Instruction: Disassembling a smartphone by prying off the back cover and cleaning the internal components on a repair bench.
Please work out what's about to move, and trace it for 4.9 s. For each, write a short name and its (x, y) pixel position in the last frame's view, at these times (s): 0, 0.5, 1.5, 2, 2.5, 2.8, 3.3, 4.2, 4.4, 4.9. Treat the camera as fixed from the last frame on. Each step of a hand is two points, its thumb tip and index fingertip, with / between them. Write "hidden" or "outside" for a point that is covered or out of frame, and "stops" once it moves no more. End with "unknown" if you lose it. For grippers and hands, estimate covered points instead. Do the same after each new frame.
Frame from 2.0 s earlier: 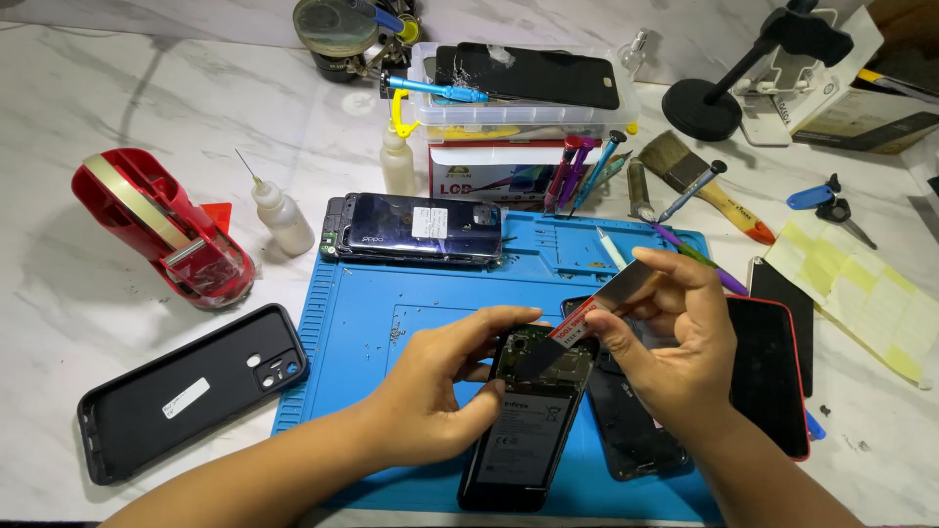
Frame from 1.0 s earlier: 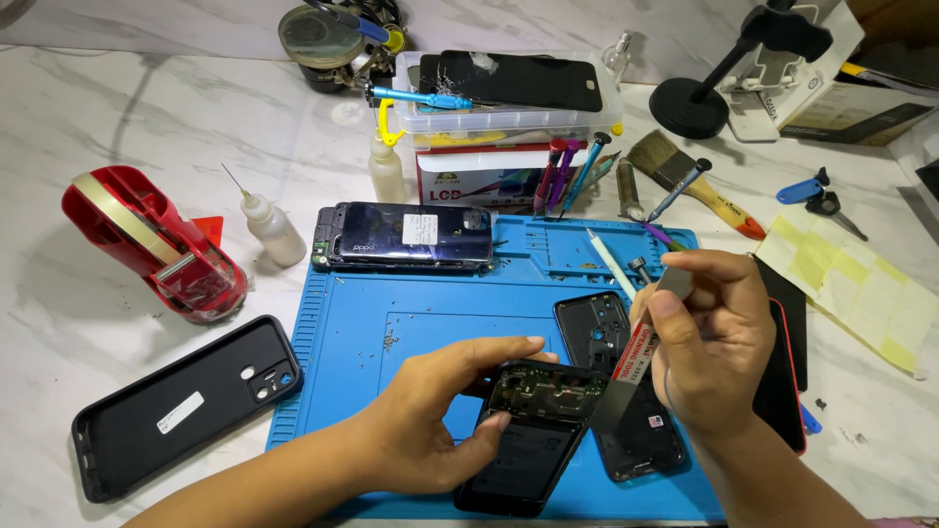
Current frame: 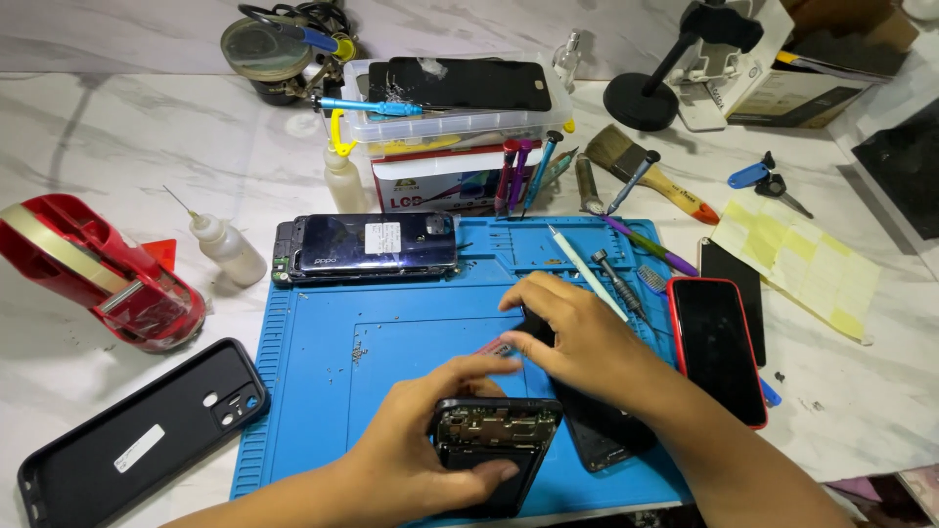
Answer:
opened black smartphone: (493, 452) (500, 455) (478, 428) (456, 390) (454, 391) (453, 392) (452, 392) (453, 392) (453, 394) (464, 403)
flat metal pry tool with red label: (499, 348) (478, 358) stops
purple and green toothbrush: (656, 249) (636, 235) (662, 257) (542, 333) (544, 350) (544, 348) (540, 348) (544, 341) (558, 339) (593, 301)
left hand: (511, 469)/(517, 374) (519, 469)/(511, 451) (500, 421)/(497, 390) (483, 382)/(476, 345) (477, 381)/(470, 341) (478, 379)/(467, 342) (477, 378)/(469, 346) (475, 377)/(465, 338) (477, 380)/(470, 336) (490, 400)/(479, 377)
right hand: (505, 341)/(504, 316) (661, 275)/(657, 264) (631, 244)/(653, 224) (575, 333)/(560, 312) (576, 341)/(565, 337) (573, 354)/(569, 347) (569, 353)/(560, 344) (570, 346)/(571, 336) (586, 344)/(587, 337) (600, 317)/(589, 294)

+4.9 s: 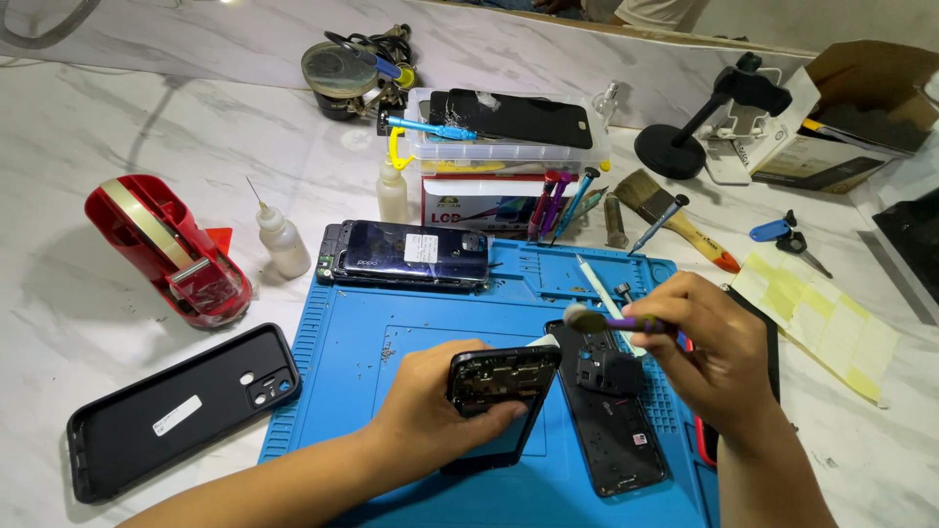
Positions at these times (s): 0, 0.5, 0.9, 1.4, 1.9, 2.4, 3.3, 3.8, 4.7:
opened black smartphone: (496, 406) (505, 413) (508, 420) (512, 417) (510, 427) (511, 411) stops
purple and green toothbrush: (628, 323) (568, 289) (540, 273) (552, 279) stops
left hand: (521, 407)/(513, 383) (528, 418)/(514, 396) (530, 428)/(519, 408) (530, 423)/(519, 414) (524, 434)/(502, 436) (514, 423)/(518, 399) (487, 403)/(511, 383) (489, 397)/(507, 380) (501, 400)/(511, 384)
right hand: (635, 336)/(625, 315) (597, 316)/(582, 286) (558, 335)/(548, 291) (539, 418)/(544, 403) (532, 426)/(536, 413) (536, 410)/(546, 389) (534, 394)/(537, 373) (536, 397)/(540, 380) (535, 397)/(540, 387)

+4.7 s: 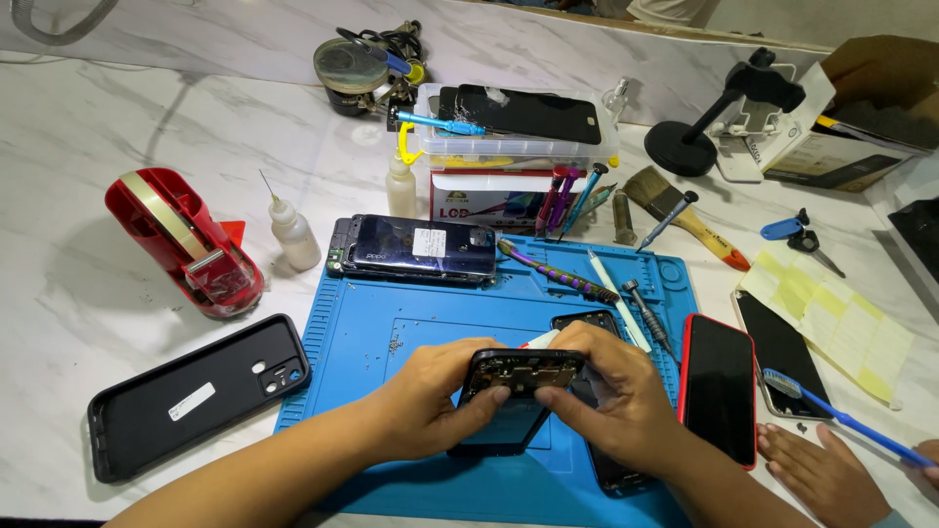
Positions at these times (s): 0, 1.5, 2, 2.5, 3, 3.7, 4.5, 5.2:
opened black smartphone: (512, 397) (513, 371) stops
left hand: (504, 391)/(515, 376) (503, 352)/(511, 314) (505, 358)/(507, 323) (505, 358)/(510, 320) stops
right hand: (537, 389)/(543, 379) (545, 393)/(553, 399) (544, 400)/(558, 405) (545, 397)/(564, 403) (544, 397)/(564, 406) stops

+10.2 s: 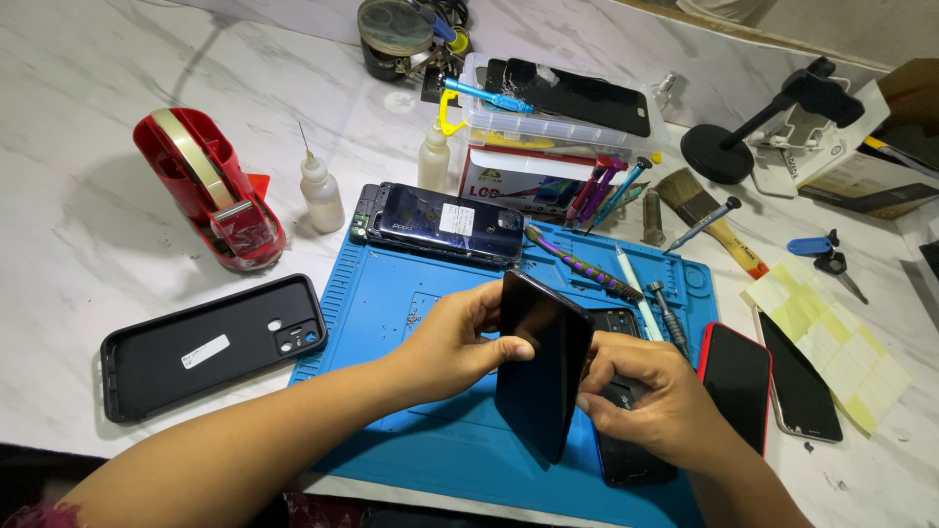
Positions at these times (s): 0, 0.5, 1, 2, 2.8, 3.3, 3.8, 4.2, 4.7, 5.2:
opened black smartphone: (541, 365) (541, 355) (541, 336) (502, 335) (501, 331) (511, 365) (509, 346) (502, 336) (514, 358) (501, 371)
dark phone back cover: (627, 397) (627, 397) (627, 397) (626, 401) (626, 387) (627, 405) (602, 373) (535, 360) (538, 376) (517, 402)
left hand: (537, 352)/(548, 309) (533, 340)/(542, 293) (496, 279)/(526, 266) (537, 338)/(485, 268) (510, 302)/(526, 314) (515, 322)/(535, 308) (518, 327)/(512, 277) (547, 373)/(511, 227) (514, 434)/(547, 312) (486, 427)/(545, 309)
right hand: (573, 397)/(593, 408) (583, 382)/(591, 389) (587, 338)/(579, 338) (620, 361)/(607, 327) (634, 318)/(635, 322) (646, 333)/(645, 320) (663, 316)/(637, 295) (597, 333)/(582, 297) (585, 334)/(578, 325) (622, 315)/(618, 307)

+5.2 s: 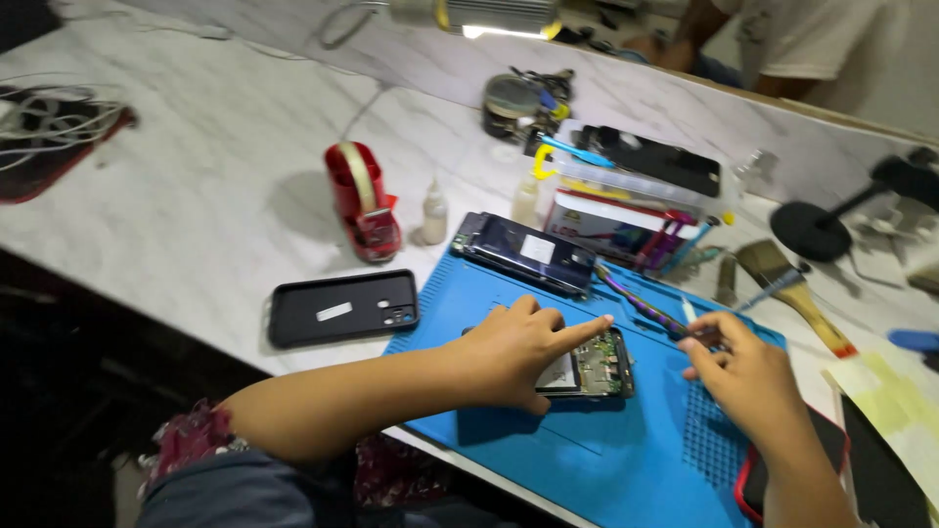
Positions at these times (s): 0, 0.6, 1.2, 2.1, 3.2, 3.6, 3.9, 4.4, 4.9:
opened black smartphone: (565, 365) (226, 239) (297, 282) (304, 290) (249, 208) stops
flat metal pry tool with red label: (613, 360) (613, 360) (613, 360) (613, 360) (610, 385) (643, 367) (643, 367) (660, 370) (677, 370)
dark phone back cover: (575, 396) (237, 254) (308, 298) (313, 307) (262, 222) stops
black phone case with white sticker: (342, 308) (342, 308) (342, 308) (317, 316) (254, 235) stops
dark blue Oppo phone with white sticker: (528, 254) (528, 254) (528, 254) (528, 254) (528, 254) (543, 247) (536, 251) (540, 247) (599, 410)
left hand: (544, 411)/(612, 319) (247, 269)/(209, 169) (293, 323)/(305, 220) (292, 340)/(304, 248) (454, 271)/(479, 214) (505, 277)/(539, 232) (502, 272)/(529, 227) (505, 268)/(534, 223) (535, 395)/(600, 357)
right hand: (687, 344)/(685, 338) (695, 344)/(697, 342) (699, 343)/(698, 342) (693, 350)/(685, 340) (618, 395)/(604, 361) (658, 380)/(637, 337) (666, 389)/(641, 343) (680, 383)/(659, 336) (676, 380)/(674, 340)

